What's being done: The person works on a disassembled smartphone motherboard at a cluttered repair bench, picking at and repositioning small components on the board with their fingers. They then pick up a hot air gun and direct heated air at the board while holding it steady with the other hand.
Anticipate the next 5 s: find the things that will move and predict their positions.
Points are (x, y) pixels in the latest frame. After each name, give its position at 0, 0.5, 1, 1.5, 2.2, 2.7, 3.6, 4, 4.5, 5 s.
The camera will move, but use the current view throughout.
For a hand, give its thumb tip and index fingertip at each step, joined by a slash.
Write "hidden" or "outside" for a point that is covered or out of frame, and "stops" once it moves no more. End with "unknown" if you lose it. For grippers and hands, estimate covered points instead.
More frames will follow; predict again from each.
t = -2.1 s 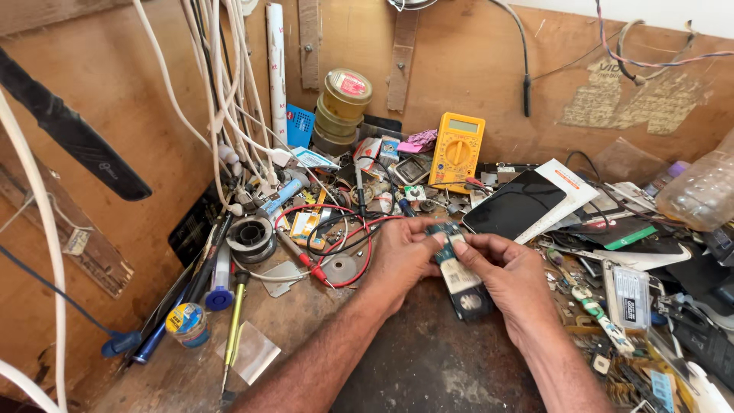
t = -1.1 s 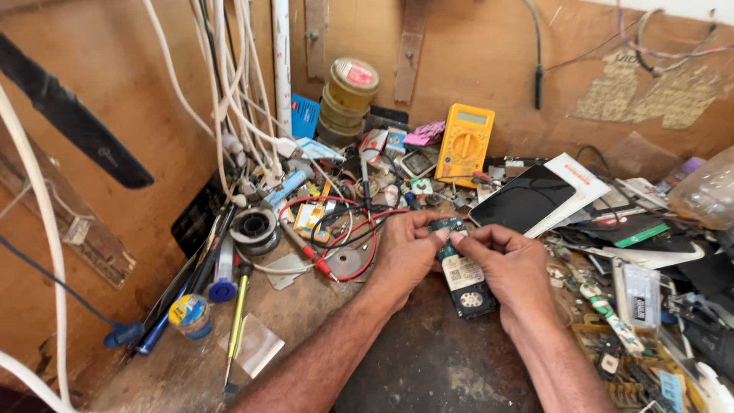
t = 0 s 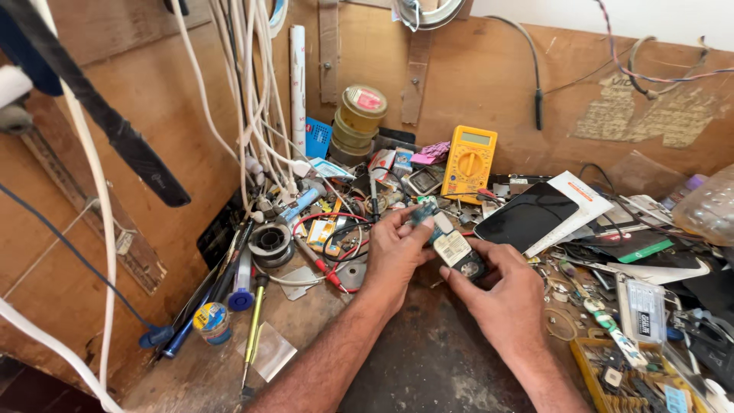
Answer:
phone motherboard: (447, 242) (452, 238) (460, 239) (460, 240) (458, 233) (456, 236) (458, 244) (455, 238) (468, 229) (471, 243)
yellow-green screwdriver: (253, 327) (253, 327) (253, 327) (253, 327) (253, 327) (253, 327) (253, 327) (253, 327) (253, 327) (265, 317)
left hand: (428, 220)/(427, 209) (440, 220)/(442, 208) (460, 237)/(454, 209) (462, 240)/(458, 209) (467, 242)/(458, 208) (455, 234)/(447, 204) (463, 242)/(450, 212) (467, 237)/(447, 208) (483, 235)/(459, 208) (477, 233)/(453, 208)
right hand: (449, 275)/(472, 244) (459, 265)/(466, 238) (472, 255)/(475, 250) (471, 260)/(471, 243) (465, 262)/(475, 261) (511, 245)/(513, 241) (730, 329)/(732, 325) (647, 323)/(654, 325) (398, 299)/(398, 283) (256, 328)/(287, 320)

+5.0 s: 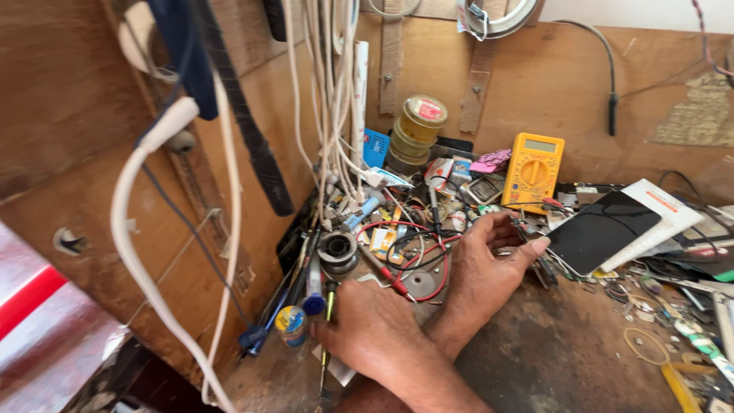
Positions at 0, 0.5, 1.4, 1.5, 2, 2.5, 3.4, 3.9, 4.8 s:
phone motherboard: (536, 255) (533, 255) (518, 253) (516, 251) (518, 250) (511, 247) (517, 249) (514, 246) (515, 261)
metal shield cover with white label: hidden hidden (534, 265) (534, 264) (533, 264) (534, 264) (535, 264) (543, 271) (556, 283)
yellow-green screwdriver: (328, 321) (364, 282) (603, 277) (604, 276) (601, 277) (576, 285) (600, 282) (574, 291) (642, 287)
left hand: (543, 244)/(514, 218) (547, 250)/(525, 220) (528, 257)/(511, 227) (527, 257)/(511, 227) (530, 259)/(515, 228) (528, 255)/(513, 237) (528, 256)/(515, 231) (532, 252)/(520, 238) (499, 255)/(491, 226)
right hand: (319, 331)/(347, 325) (362, 275)/(369, 288) (560, 272)/(562, 264) (564, 271)/(564, 263) (560, 269)/(558, 265) (541, 275)/(545, 266) (557, 273)/(557, 266) (541, 278)/(544, 271) (605, 272)/(609, 275)

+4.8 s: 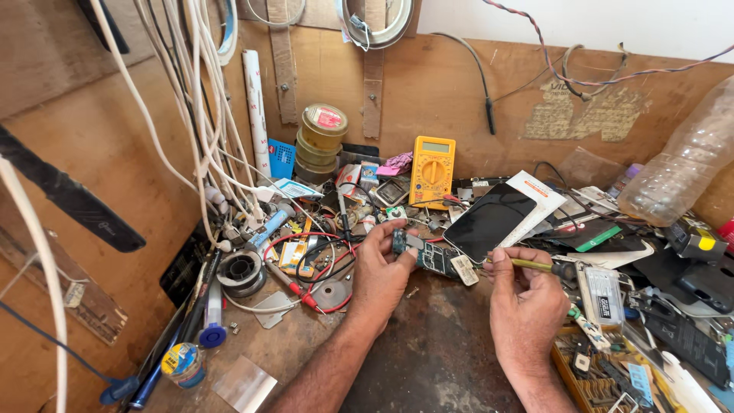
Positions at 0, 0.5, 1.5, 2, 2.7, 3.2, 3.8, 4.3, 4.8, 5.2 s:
phone motherboard: (429, 255) (425, 266) (425, 281) (435, 284) (433, 286) (430, 283) stops
metal shield cover with white label: (464, 270) (466, 275) (459, 275) (509, 274) stops
yellow-green screwdriver: (525, 264) (521, 256) (482, 276) (514, 283) (525, 271) (543, 298) stops
left hand: (414, 251)/(405, 224) (408, 269)/(410, 237) (420, 295)/(412, 256) (425, 300)/(417, 260) (415, 287)/(418, 263) (422, 306)/(411, 262) (294, 379)/(278, 348) outside (48, 205)/(40, 179) (12, 209)/(1, 177)
right hand: (499, 254)/(503, 256) (497, 249)/(501, 250) (447, 291)/(472, 283) (503, 287)/(536, 268) (528, 288)/(540, 266) (445, 297)/(453, 257) (465, 268)/(476, 252) (466, 265)/(478, 255) (460, 263)/(482, 237) (456, 265)/(477, 242)

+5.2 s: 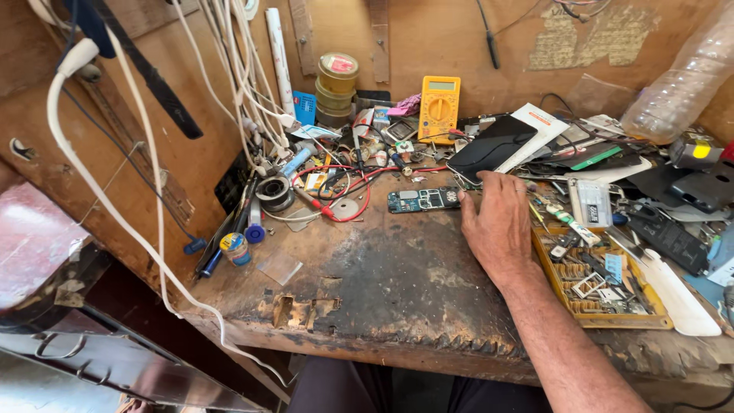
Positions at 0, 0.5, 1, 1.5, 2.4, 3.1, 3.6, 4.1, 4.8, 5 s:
hot air gun with red hose: hidden hidden hidden (254, 160) (424, 174) (372, 115) (363, 118) (394, 117) (396, 109) (390, 113)
left hand: (109, 146)/(100, 125) (92, 160)/(79, 133) (111, 183)/(92, 148) (242, 241)/(217, 170) (446, 242)/(469, 200) (397, 73)/(403, 104) (397, 82)/(400, 120) (428, 90)/(428, 108) (423, 81)/(423, 104) (422, 84)/(424, 110)
right hand: (461, 196)/(482, 175) (461, 199)/(477, 185) (461, 199)/(477, 185) (480, 190)/(488, 182) (442, 186)/(446, 151) (432, 188)/(444, 158) (434, 216)/(439, 181) (469, 187)/(461, 165) (471, 185)/(461, 179) (469, 186)/(461, 178)

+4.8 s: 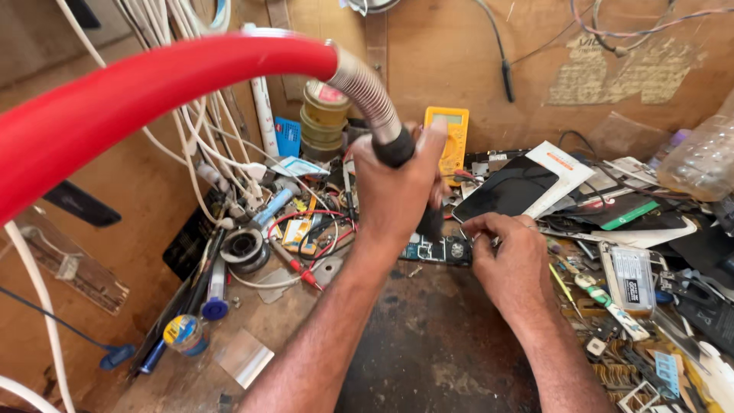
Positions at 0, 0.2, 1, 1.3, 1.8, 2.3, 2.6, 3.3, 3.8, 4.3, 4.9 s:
hot air gun with red hose: (396, 151) (389, 156) (379, 154) (380, 154) (390, 156) (377, 148) (384, 150) (371, 146) (405, 154) (386, 147) (385, 151)
left hand: (431, 124)/(430, 150) (430, 127)/(431, 157) (426, 127)/(424, 167) (427, 127)/(424, 168) (429, 131)/(427, 166) (424, 124)/(420, 162) (432, 127)/(425, 160) (424, 125)/(419, 164) (439, 129)/(435, 165) (430, 127)/(424, 165) (430, 124)/(426, 162)
right hand: (480, 235)/(468, 225) (478, 236)/(469, 225) (474, 233)/(471, 223) (471, 237)/(470, 227) (456, 269)/(457, 233) (463, 248)/(465, 222) (466, 238)/(471, 220) (466, 235)/(471, 222) (467, 231)/(470, 220) stops

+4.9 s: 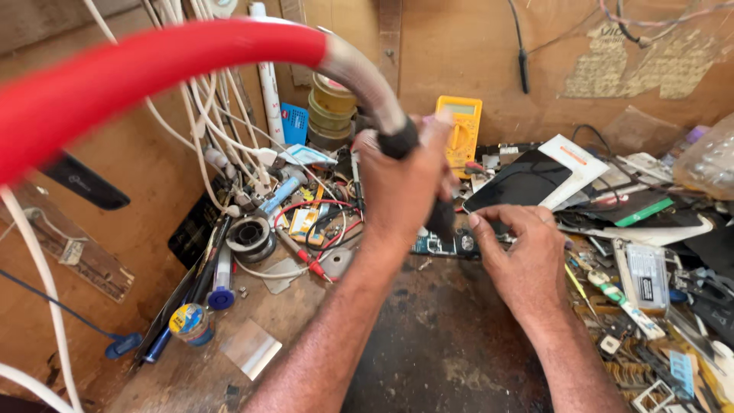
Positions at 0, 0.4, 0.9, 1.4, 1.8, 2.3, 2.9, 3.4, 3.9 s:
hot air gun with red hose: (398, 140) (411, 141) (411, 143) (382, 133) (423, 141) (407, 139) (412, 127) (417, 132) (421, 133)
left hand: (446, 113)/(440, 152) (446, 117)/(441, 151) (450, 118)/(445, 155) (435, 115)/(434, 152) (456, 125)/(446, 158) (457, 123)/(453, 161) (461, 112)/(450, 159) (470, 114)/(453, 154) (475, 122)/(454, 162)
right hand: (474, 221)/(482, 217) (477, 225)/(482, 220) (483, 236)/(482, 220) (494, 231)/(484, 218) (490, 227)/(486, 213) (484, 227)/(485, 216) (481, 225)/(482, 215) stops

